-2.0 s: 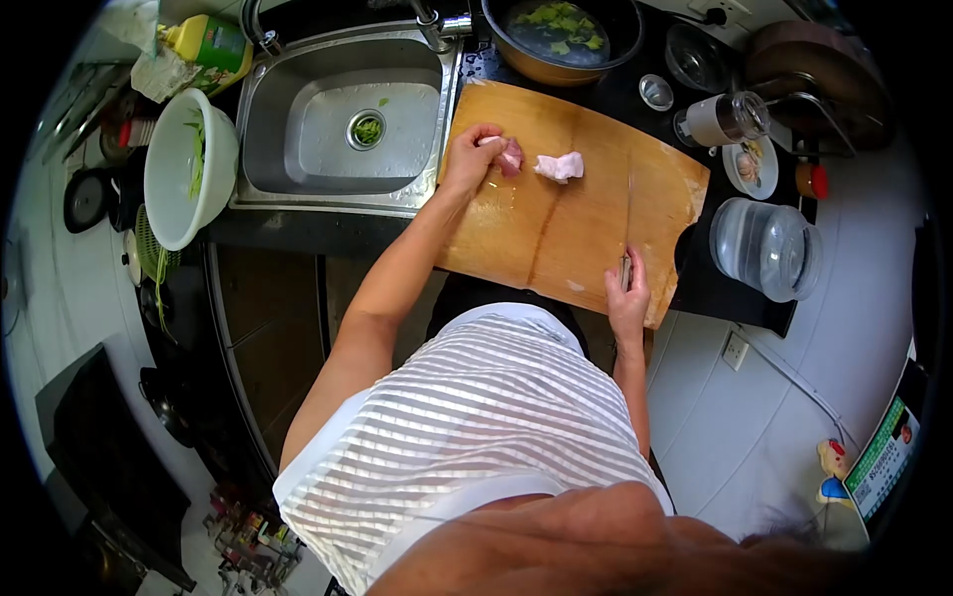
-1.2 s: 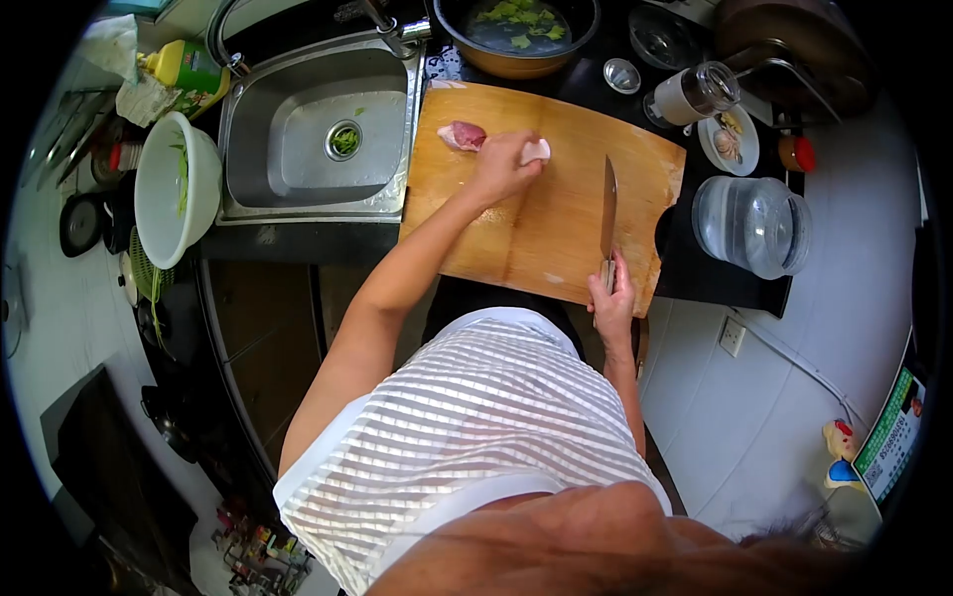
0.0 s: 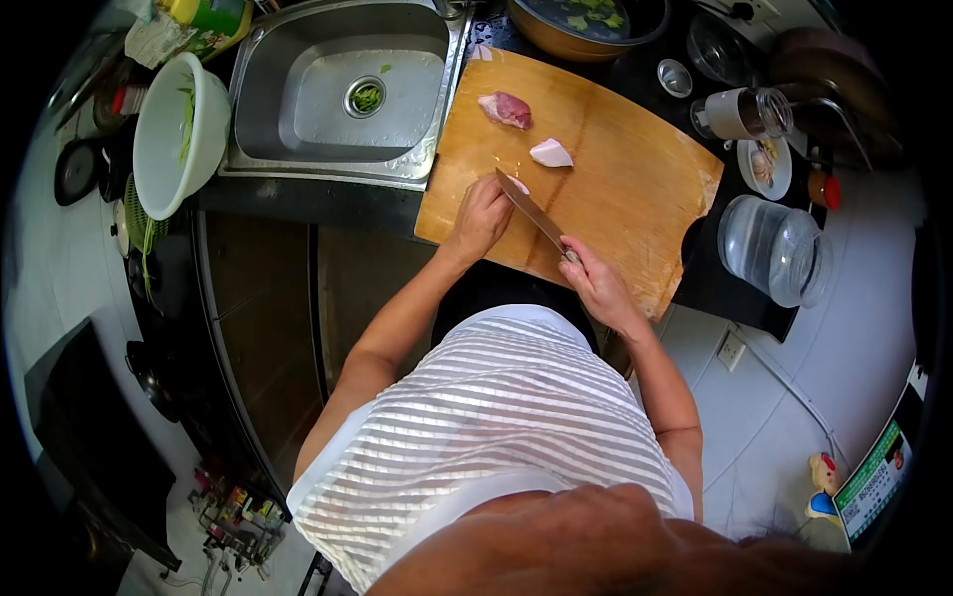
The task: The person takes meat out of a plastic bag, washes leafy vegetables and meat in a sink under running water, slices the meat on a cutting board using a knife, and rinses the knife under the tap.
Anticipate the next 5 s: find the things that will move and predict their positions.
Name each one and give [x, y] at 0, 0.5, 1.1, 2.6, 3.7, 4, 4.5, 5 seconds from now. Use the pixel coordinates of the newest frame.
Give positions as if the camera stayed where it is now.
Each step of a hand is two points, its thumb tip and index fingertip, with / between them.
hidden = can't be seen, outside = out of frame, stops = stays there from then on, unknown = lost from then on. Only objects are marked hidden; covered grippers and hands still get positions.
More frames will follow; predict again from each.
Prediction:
cleaver with wooden handle: [539, 221] [546, 214] [544, 205] [539, 204] [500, 178] [564, 205] [618, 207] [608, 210]
pale pork fat chunk: [515, 186] [514, 186] [512, 184] [513, 184] [510, 186] [510, 187] [506, 129] [502, 137]
pale pork fat chunk: [551, 153] [551, 153] [551, 153] [551, 153] [551, 153] [551, 153] [551, 153] [538, 169]
thin strip of pork skin: hidden hidden hidden hidden hidden [551, 191] [616, 187] [604, 192]
left hand: [514, 202]/[519, 190] [509, 202]/[514, 189] [508, 201]/[511, 189] [505, 200]/[512, 189] [503, 204]/[509, 194] [502, 202]/[509, 191] [545, 158]/[541, 138] [542, 178]/[532, 166]
right hand: [566, 265]/[568, 242] [576, 254]/[575, 230] [580, 245]/[577, 221] [567, 241]/[568, 218] [534, 212]/[537, 198] [591, 247]/[592, 227] [625, 260]/[635, 236] [616, 261]/[624, 239]

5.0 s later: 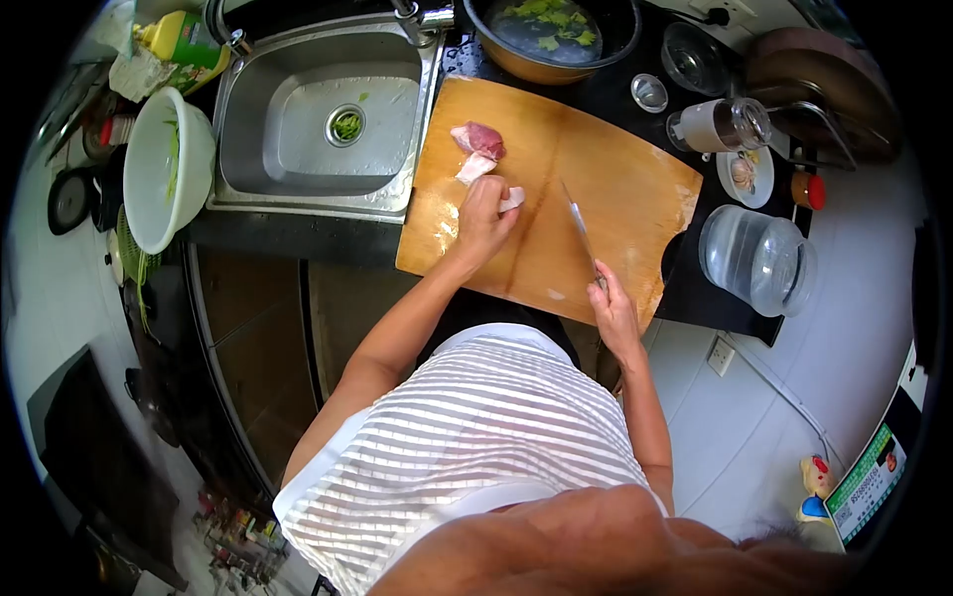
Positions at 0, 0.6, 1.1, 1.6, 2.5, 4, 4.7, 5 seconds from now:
cleaver with wooden handle: [582, 235] [537, 251] [527, 280] [525, 271] [513, 250] [524, 249] [576, 239] [623, 246]
pale pork fat chunk: [512, 198] [499, 229] [500, 230] [498, 229] [496, 231] [499, 239] [483, 207] [483, 207]
thin strip of pork skin: [578, 218] [525, 225] [525, 261] [523, 253] hidden [526, 246] [537, 226] [526, 230]
left hand: [515, 207]/[505, 197] [501, 254]/[500, 237] [498, 253]/[500, 239] [499, 252]/[501, 237] [499, 252]/[499, 236] [498, 247]/[498, 239] [530, 215]/[555, 214] [524, 238]/[534, 226]
right hand: [591, 286]/[600, 262] [554, 293]/[556, 268] [545, 328]/[553, 298] [544, 321]/[553, 293] [539, 293]/[544, 269] [552, 288]/[556, 265] [608, 275]/[586, 318] [642, 282]/[618, 316]

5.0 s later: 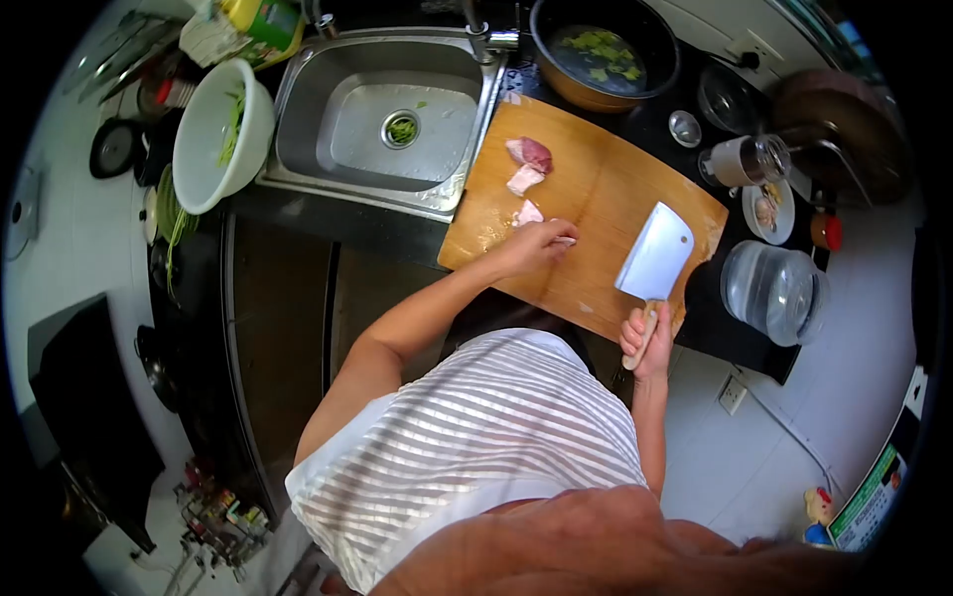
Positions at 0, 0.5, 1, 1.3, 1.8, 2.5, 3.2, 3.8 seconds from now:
cleaver with wooden handle: [652, 264] [645, 273] [643, 278] [629, 285] [605, 244] [634, 297] [611, 254] [592, 222]
thin strip of pork skin: [566, 240] [562, 245] [609, 258] [613, 260] [612, 259] [607, 266] [607, 263] hidden
left hand: [563, 246]/[574, 236] [554, 243]/[555, 233] [595, 234]/[597, 218] [601, 272]/[611, 263] [594, 271]/[608, 261] [593, 266]/[600, 257] [581, 231]/[590, 225] [579, 234]/[588, 227]
right hand: [667, 299]/[643, 329] [658, 310]/[635, 339] [643, 315]/[631, 314] [632, 329]/[633, 318] [615, 289]/[617, 282] [636, 331]/[631, 341] [626, 294]/[629, 285] [610, 263]/[616, 266]

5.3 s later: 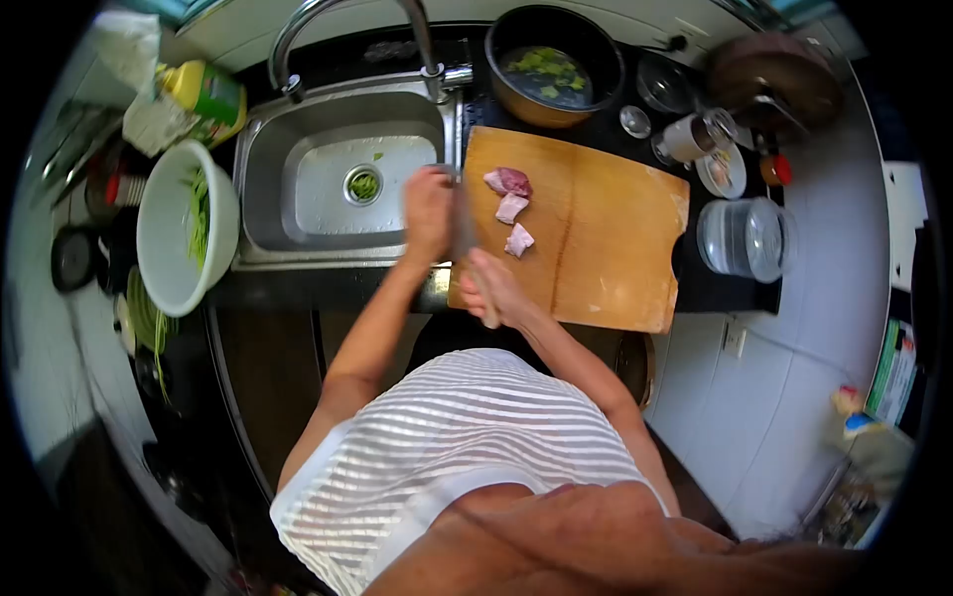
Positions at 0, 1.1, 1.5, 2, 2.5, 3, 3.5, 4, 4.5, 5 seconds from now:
cleaver with wooden handle: [466, 238] [616, 379] [505, 396] [329, 397] [391, 321] [391, 312] [375, 354] [401, 294] [373, 370] [431, 306]
left hand: [450, 190]/[449, 179] [546, 347]/[553, 343] [475, 394]/[490, 382] [291, 382]/[307, 386] [279, 372]/[287, 377] [283, 370]/[292, 373] unknown
right hand: [478, 250]/[476, 276] [618, 409]/[591, 407] [530, 416]/[498, 433] [360, 407]/[339, 430] [407, 341]/[393, 350] [387, 346]/[397, 329] [387, 378]/[380, 392] [394, 327]/[412, 315] [376, 397]/[379, 401] [405, 336]/[416, 327]

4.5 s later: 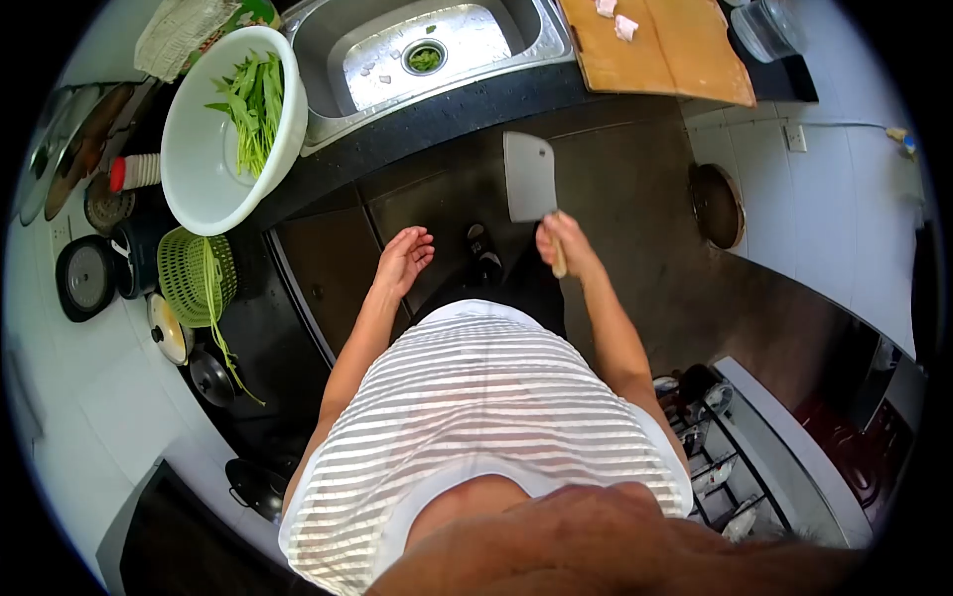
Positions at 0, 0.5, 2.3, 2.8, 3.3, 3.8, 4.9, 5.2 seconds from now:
cleaver with wooden handle: [532, 186] [590, 70] [533, 202] [581, 74] [566, 238] [611, 260] [647, 240] [648, 241]
left hand: [414, 230]/[422, 231] [415, 245]/[423, 246] [418, 247]/[424, 248] [410, 258]/[416, 257] [440, 248]/[445, 250] [528, 218]/[529, 219] [598, 136]/[598, 134] [595, 136]/[597, 136]
right hand: [547, 216]/[547, 227] [570, 114]/[573, 108] [539, 244]/[541, 238] [567, 114]/[586, 89] [569, 280]/[577, 257] [597, 272]/[603, 268] [638, 254]/[637, 256] [639, 254]/[637, 255]

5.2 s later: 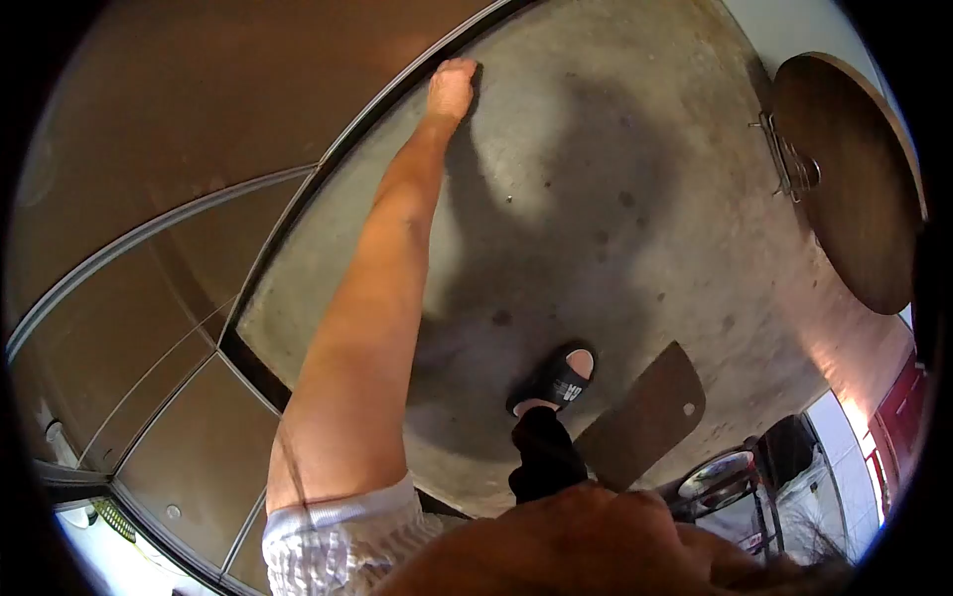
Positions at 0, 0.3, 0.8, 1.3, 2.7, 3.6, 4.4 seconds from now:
cleaver with wooden handle: [643, 417] [576, 431] [486, 504] hidden [120, 574] hidden hidden
left hand: [465, 73]/[470, 69] [429, 159]/[420, 162] unknown
right hand: [577, 505]/[582, 490] [531, 501]/[539, 481] [448, 548]/[476, 515] unknown

